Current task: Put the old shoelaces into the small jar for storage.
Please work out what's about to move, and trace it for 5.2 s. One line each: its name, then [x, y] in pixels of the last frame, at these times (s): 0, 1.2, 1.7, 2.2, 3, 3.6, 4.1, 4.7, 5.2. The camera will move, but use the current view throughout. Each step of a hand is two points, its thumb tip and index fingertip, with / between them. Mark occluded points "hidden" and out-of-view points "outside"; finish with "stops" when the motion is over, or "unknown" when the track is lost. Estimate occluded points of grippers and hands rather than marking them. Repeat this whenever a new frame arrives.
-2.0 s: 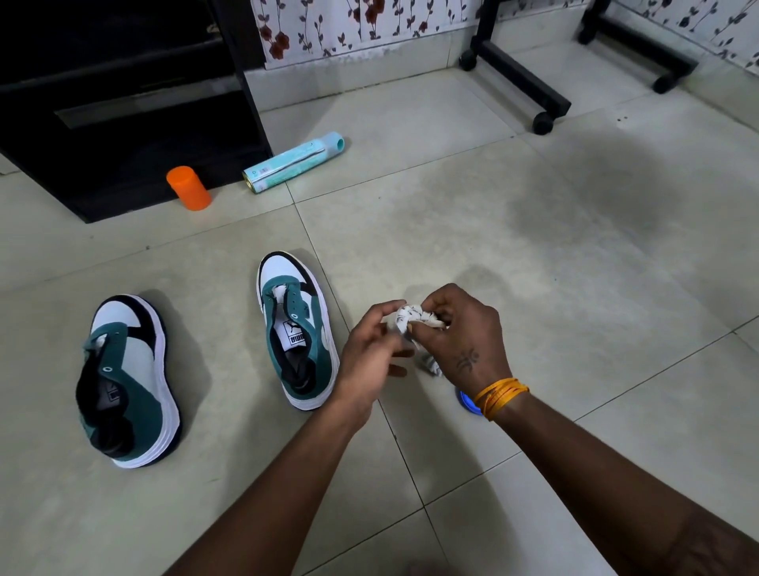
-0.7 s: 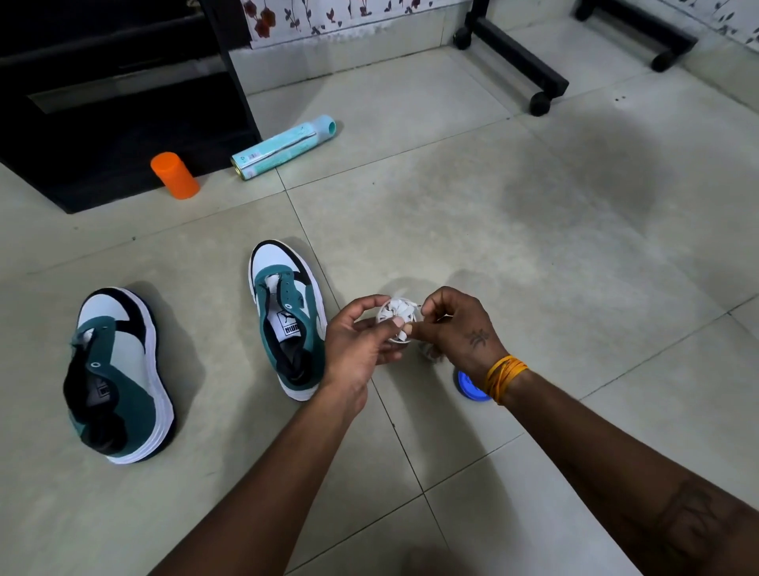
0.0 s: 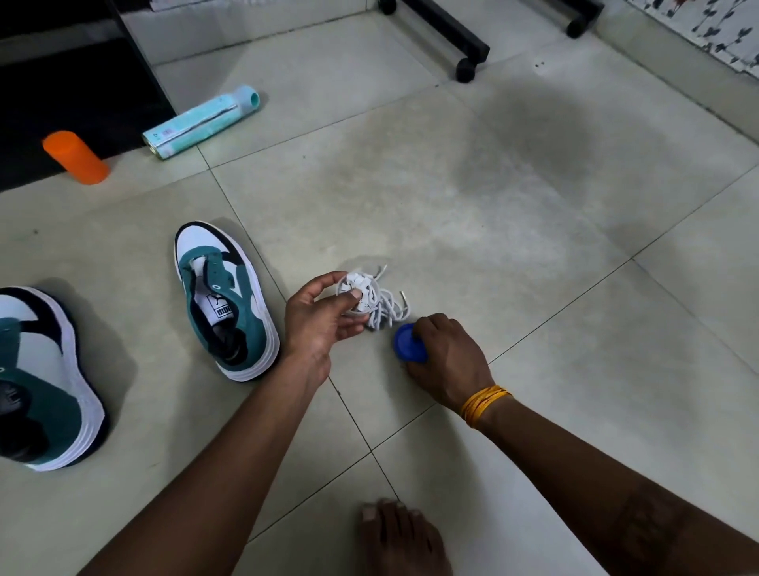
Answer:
small clear jar: [353, 302] [323, 285] hidden hidden hidden [188, 184] [13, 48] outside outside
blue jar lid: [409, 343] [343, 281] [335, 283] [312, 256] [322, 272] [173, 152] outside outside outside
bunch of old white shoelaces: [355, 287] [326, 275] hidden hidden hidden hidden hidden hidden outside
left hand: [361, 296]/[350, 277] [333, 279]/[325, 261] [327, 279]/[321, 261] [303, 261]/[310, 260] [308, 272]/[312, 275] [149, 148]/[152, 160] outside outside outside
right hand: [407, 363]/[419, 338] [332, 307]/[355, 284] [324, 306]/[338, 258] [328, 263]/[325, 274] [321, 250]/[317, 272] [185, 151]/[197, 158] outside outside outside

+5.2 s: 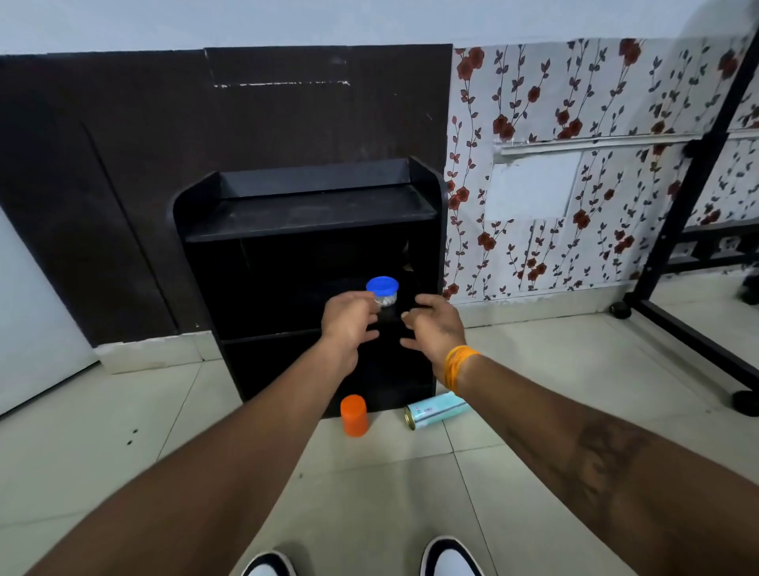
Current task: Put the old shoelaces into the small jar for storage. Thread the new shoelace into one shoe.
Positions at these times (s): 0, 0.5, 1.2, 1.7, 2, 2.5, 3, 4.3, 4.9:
left hand: [371, 308]/[376, 296] [521, 571]/[534, 553] outside outside outside outside outside outside outside
right hand: [408, 317]/[414, 299] outside/[574, 560] outside outside outside outside outside outside outside

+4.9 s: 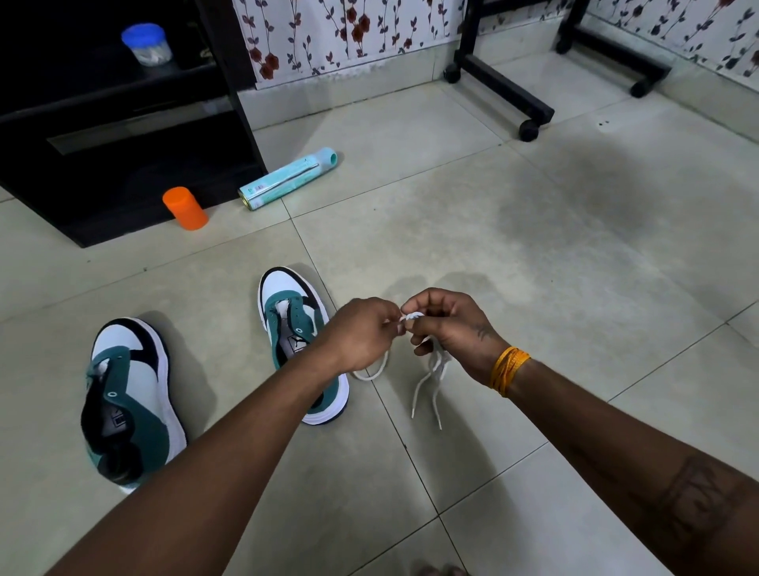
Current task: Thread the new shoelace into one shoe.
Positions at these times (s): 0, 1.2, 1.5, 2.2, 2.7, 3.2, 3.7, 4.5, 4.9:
new white shoelace: [381, 366] [370, 350] [350, 319] [340, 324] [348, 334] [317, 286] [312, 287] [340, 307] [338, 308]
teal and white sneaker: [299, 338] [299, 338] [299, 338] [299, 338] [299, 338] [298, 371] [298, 381] stops
left hand: [388, 322]/[386, 328] [364, 303]/[354, 320] [332, 268]/[343, 286] [303, 259]/[294, 273] [256, 276]/[257, 284] [286, 336]/[279, 342] [273, 347]/[271, 366] [273, 345]/[285, 343] [274, 344]/[285, 339]
right hand: [410, 326]/[407, 318] [395, 320]/[383, 294] [368, 285]/[357, 281] [311, 274]/[295, 267] [302, 286]/[302, 293] [304, 324]/[300, 328] [300, 332]/[298, 335] [294, 341]/[296, 341] [297, 341]/[294, 342]

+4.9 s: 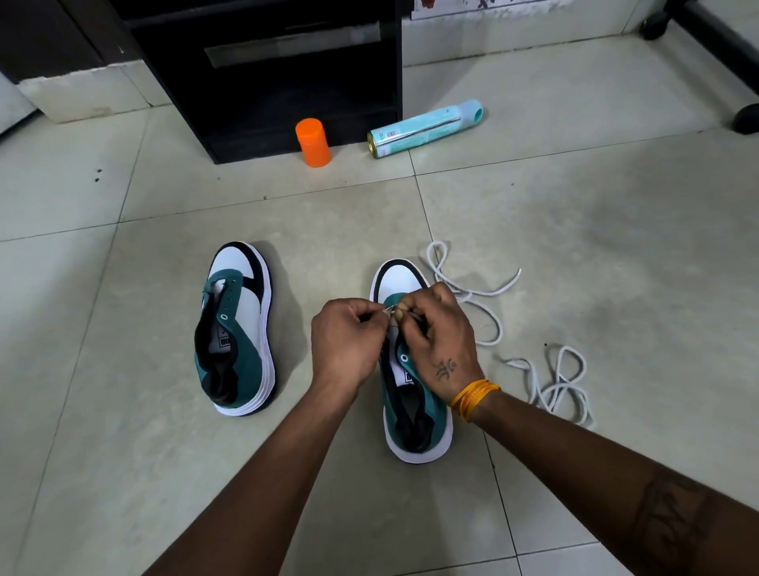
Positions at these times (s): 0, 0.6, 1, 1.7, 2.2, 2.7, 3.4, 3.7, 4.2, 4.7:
left hand: [382, 312]/[395, 311] [389, 315]/[390, 308] [400, 319]/[401, 313] [384, 310]/[387, 309] [387, 309]/[386, 308] [385, 312]/[389, 310] [374, 309]/[388, 297] [379, 310]/[386, 306] [349, 327]/[359, 330] [369, 315]/[371, 315]
right hand: [406, 316]/[404, 316] [406, 314]/[401, 316] [406, 320]/[395, 316] [407, 305]/[408, 309] [412, 303]/[415, 307] [406, 309]/[408, 315] [405, 310]/[397, 309] [403, 307]/[398, 305] [410, 362]/[402, 335] [432, 355]/[412, 325]

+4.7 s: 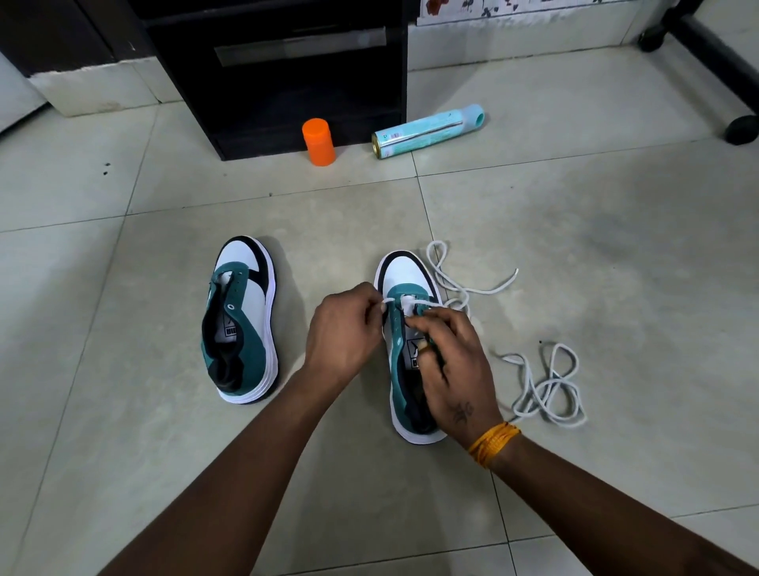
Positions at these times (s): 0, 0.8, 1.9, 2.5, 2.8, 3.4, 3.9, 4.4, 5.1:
new white shoelace: [458, 290] [452, 290] [381, 286] [413, 282] [421, 279] [406, 266] [407, 279] stops
left hand: [370, 309]/[372, 309] [374, 302]/[368, 304] [376, 295]/[353, 285] [419, 308]/[385, 303] [412, 296]/[398, 282] [364, 262]/[387, 237] [388, 295]/[410, 261] [400, 280]/[415, 259] [391, 283]/[402, 277]
right hand: [431, 347]/[412, 318] [431, 348]/[414, 318] [432, 331]/[416, 301] [436, 296]/[433, 293] [447, 271]/[444, 268] [444, 263]/[440, 260] [428, 277]/[428, 276] [426, 278]/[420, 275] [435, 274]/[427, 272]

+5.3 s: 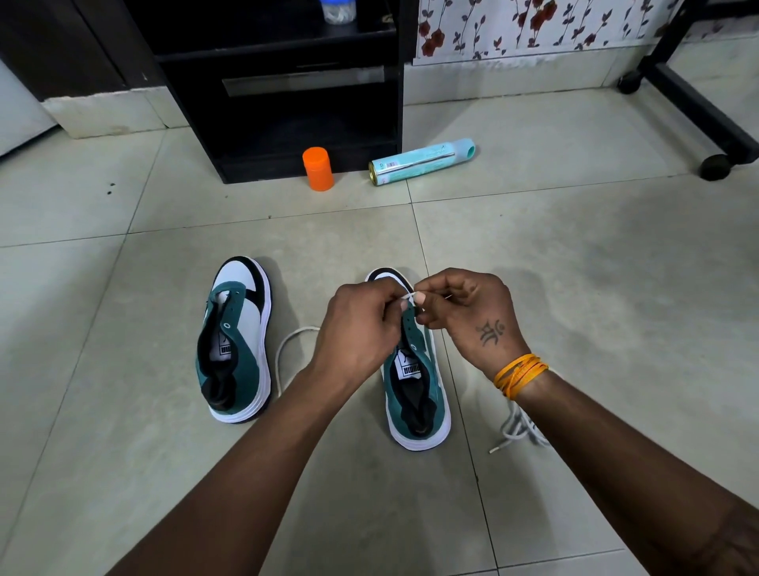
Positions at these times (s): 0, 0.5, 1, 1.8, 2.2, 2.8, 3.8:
new white shoelace: [407, 297] [339, 327] [338, 323] [332, 326] [333, 326] [334, 326] [388, 314]
left hand: [398, 300]/[405, 301] [407, 298]/[415, 297] [413, 307]/[415, 305] [407, 319]/[402, 323] [399, 315]/[403, 316] [397, 321]/[405, 318] [396, 317]/[389, 302]
right hand: [420, 294]/[418, 291] [411, 334]/[413, 321] [418, 333]/[415, 327] [423, 323]/[416, 318] [422, 324]/[413, 309] [424, 330]/[414, 313] [430, 294]/[426, 297]

